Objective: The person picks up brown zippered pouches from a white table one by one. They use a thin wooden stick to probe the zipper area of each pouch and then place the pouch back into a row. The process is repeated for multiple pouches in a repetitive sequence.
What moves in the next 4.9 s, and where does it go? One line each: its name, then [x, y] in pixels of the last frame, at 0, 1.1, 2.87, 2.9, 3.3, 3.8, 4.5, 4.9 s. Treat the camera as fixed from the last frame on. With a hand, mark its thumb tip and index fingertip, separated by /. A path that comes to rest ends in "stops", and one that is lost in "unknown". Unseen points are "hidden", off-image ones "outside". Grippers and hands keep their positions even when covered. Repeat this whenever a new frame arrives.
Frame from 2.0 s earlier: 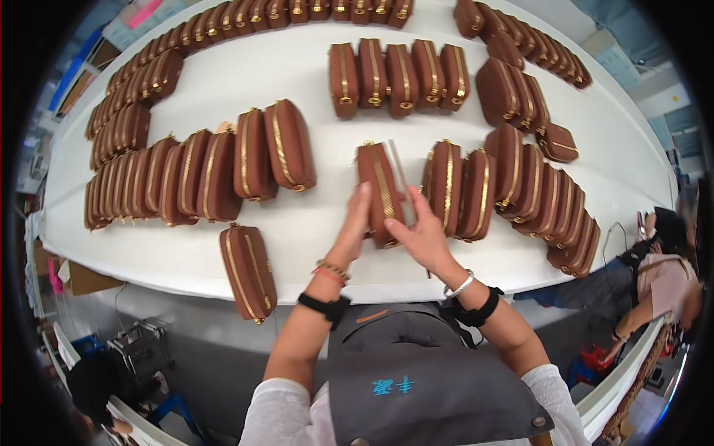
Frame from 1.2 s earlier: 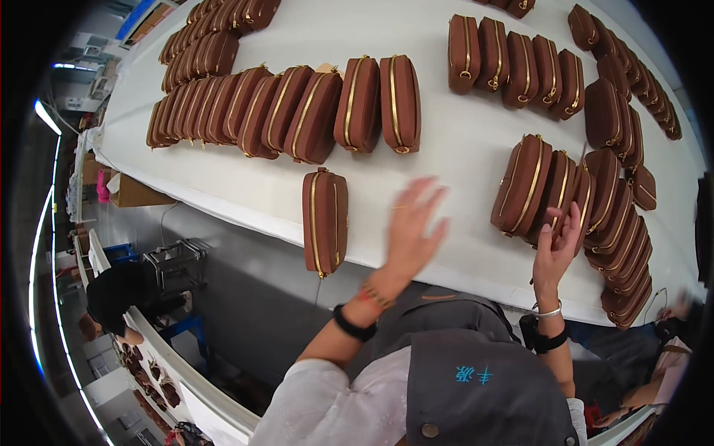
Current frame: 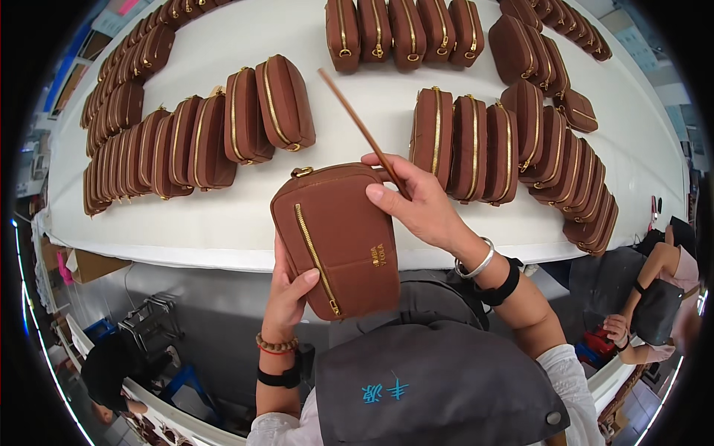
thin wooden stick: [365, 134] [380, 187] [376, 154] [375, 156] [362, 155] [371, 145] [359, 157] [400, 187]
left hand: [317, 270]/[292, 221] [262, 244]/[250, 208] [303, 262]/[332, 253] [296, 261]/[322, 249] [257, 251]/[281, 228] [247, 243]/[262, 215] [266, 232]/[273, 215] [327, 276]/[319, 252]
right hand: [368, 190]/[365, 163] [397, 255]/[382, 204] [385, 182]/[378, 198] [383, 183]/[378, 202] [390, 182]/[383, 213] [407, 182]/[393, 213] [388, 207]/[379, 209] [395, 194]/[386, 187]

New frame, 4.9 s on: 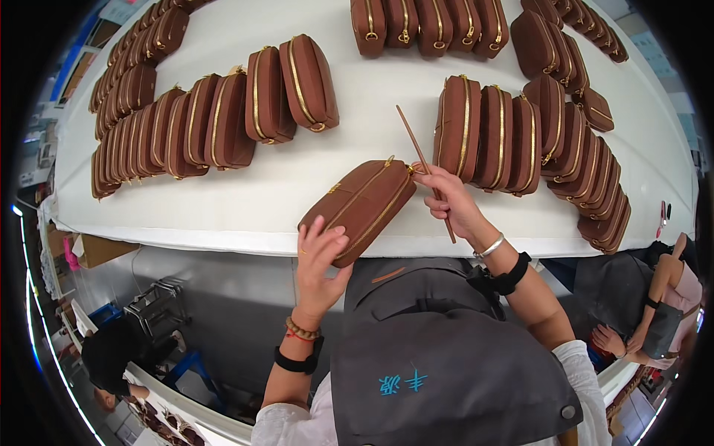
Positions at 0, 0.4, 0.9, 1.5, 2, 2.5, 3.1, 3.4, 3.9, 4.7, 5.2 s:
brown zippered pouch: [358, 210] [373, 229] [373, 227] [375, 243] [387, 262] [395, 267] [403, 261] [382, 251] [363, 218] [362, 212] [354, 210]
thin wooden stick: [427, 172] [415, 165] [410, 168] [414, 177] [461, 169] [407, 225] [344, 333] [440, 170] [433, 185] [407, 176] [397, 239]
left hand: [348, 260]/[342, 234] [345, 252]/[301, 230] [353, 253]/[326, 230] [333, 238]/[336, 223] [342, 311]/[342, 246] [350, 270]/[358, 240] [350, 263]/[358, 239] [328, 261]/[338, 224] [349, 251]/[330, 243] [338, 234]/[333, 221] [338, 236]/[342, 221]
right hand: [422, 178]/[412, 171] [416, 194]/[416, 193] [412, 199]/[421, 187] [419, 216]/[427, 199] [448, 226]/[455, 202] [447, 237]/[459, 236] [402, 316]/[403, 308] [447, 221]/[445, 192] [411, 209]/[420, 190] [401, 209]/[413, 190] [440, 261]/[443, 258]

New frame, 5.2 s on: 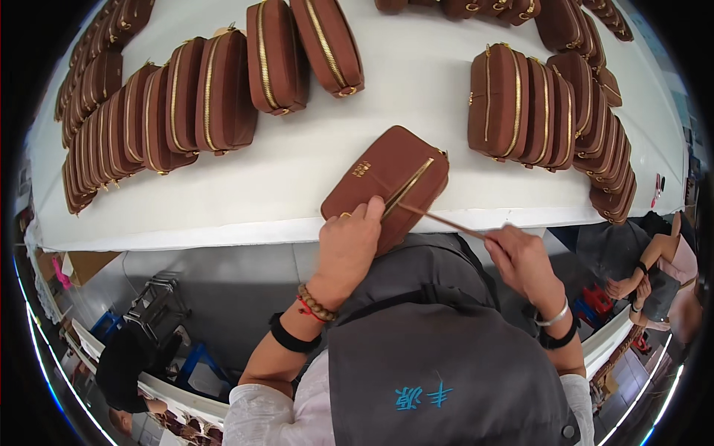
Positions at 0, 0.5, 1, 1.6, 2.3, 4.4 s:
brown zippered pouch: [387, 187] [419, 189] [412, 188] [409, 183] [395, 181] [422, 183]
thin wooden stick: [441, 220] [444, 244] [434, 234] [443, 231] [420, 214] [440, 224]
left hand: [371, 218]/[375, 202] [406, 237]/[413, 215] [406, 230]/[412, 209] [410, 230]/[421, 208] [379, 217]/[364, 214] [402, 221]/[396, 224]
right hand: [490, 243]/[492, 239] [458, 258]/[461, 257] [447, 242]/[452, 251] [445, 233]/[452, 244] [435, 224]/[444, 230] [454, 236]/[473, 254]

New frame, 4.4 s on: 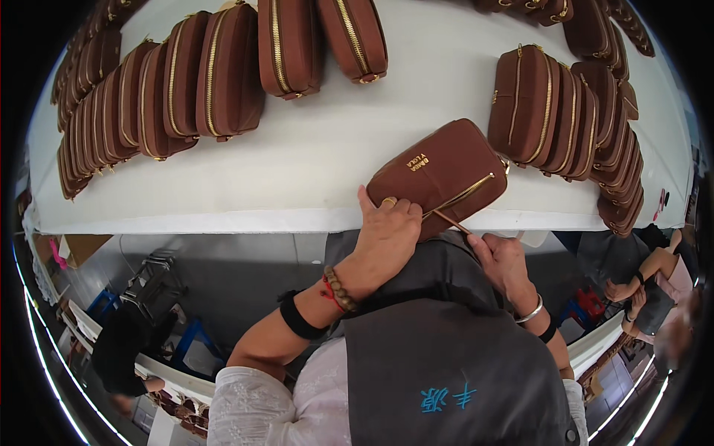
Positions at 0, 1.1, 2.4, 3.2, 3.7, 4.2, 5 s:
brown zippered pouch: [437, 180] [428, 179] [399, 150] [423, 167] [428, 174] [420, 175] [421, 179]
thin wooden stick: [452, 222] [451, 223] [417, 197] [444, 214] [451, 216] [445, 221] [442, 216]
left hand: [414, 218]/[407, 220] [383, 172]/[387, 154] [369, 174]/[367, 151] [409, 209]/[428, 173] [410, 222]/[433, 184] [404, 220]/[422, 186] [403, 220]/[424, 190]
right hand: [466, 237]/[482, 255] [466, 235]/[479, 254] [447, 222]/[459, 241] [454, 225]/[470, 239] [464, 227]/[484, 236] [462, 237]/[477, 250] [457, 228]/[479, 235]

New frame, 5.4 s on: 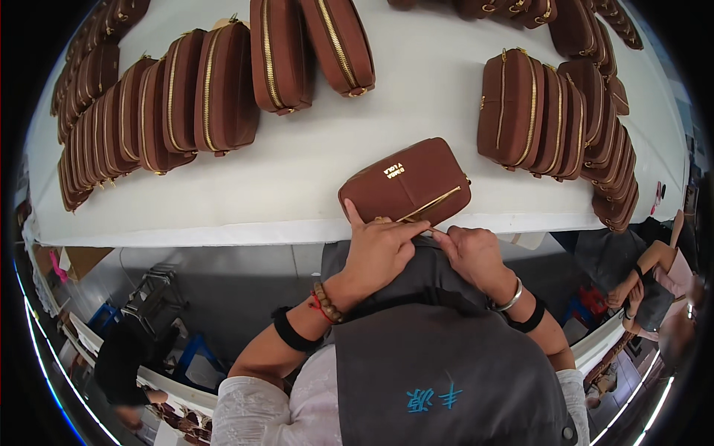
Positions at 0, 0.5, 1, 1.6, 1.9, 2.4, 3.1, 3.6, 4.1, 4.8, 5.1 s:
brown zippered pouch: [405, 187] [400, 202] [420, 217] [426, 219] [428, 220] [431, 219] [433, 225] [419, 213] stops
thin wooden stick: [433, 231] [438, 235] [462, 240] [467, 247] [475, 253] [468, 253] [469, 258] [451, 254] [451, 258] [436, 267] [453, 268]
left hand: [401, 235]/[414, 215] [381, 217]/[372, 174] [396, 231]/[397, 187] unknown
right hand: [433, 236]/[455, 246] [453, 246]/[473, 257] [471, 250]/[490, 265] [468, 254]/[491, 259] [488, 260]/[509, 269] [476, 265]/[495, 279] [470, 266]/[499, 267] [468, 262]/[495, 264] [465, 269]/[489, 277] [451, 274]/[476, 274] [473, 276]/[495, 283]

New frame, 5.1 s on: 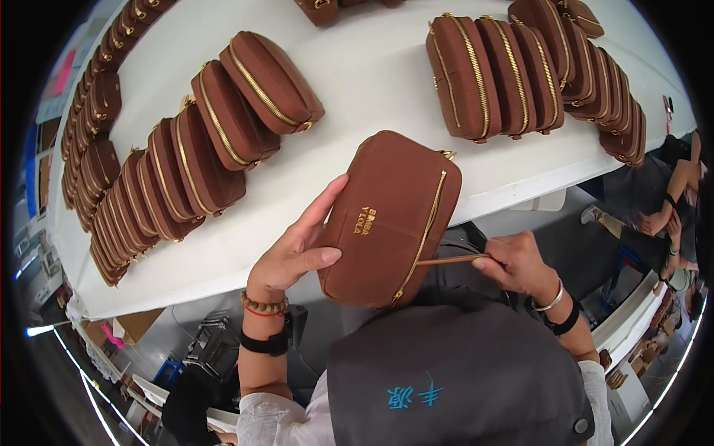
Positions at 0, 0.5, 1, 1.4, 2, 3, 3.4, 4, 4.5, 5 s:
brown zippered pouch: [388, 220] [393, 219] [394, 216] [412, 220] [395, 214] [415, 212] [427, 214] [437, 220] [443, 219] [422, 204]
thin wooden stick: [451, 260] [449, 256] [454, 241] [463, 250] [447, 242] [464, 235] [472, 231] [483, 236] [491, 228] [450, 230]
left hand: [340, 254]/[343, 179] [344, 271]/[352, 182] [356, 253]/[357, 178] [377, 243]/[383, 176] [355, 228]/[355, 203] [377, 219]/[373, 194] [392, 218]/[390, 194] [401, 216]/[405, 196] [407, 216]/[410, 193] [394, 216]/[380, 185]
right hand: [472, 263]/[500, 264] [466, 262]/[492, 264] [466, 249]/[494, 249] [470, 257]/[500, 246] [467, 251]/[494, 251] [485, 241]/[510, 240] [491, 235]/[514, 236] [509, 237]/[531, 234] [510, 229]/[534, 221] [484, 241]/[508, 244]

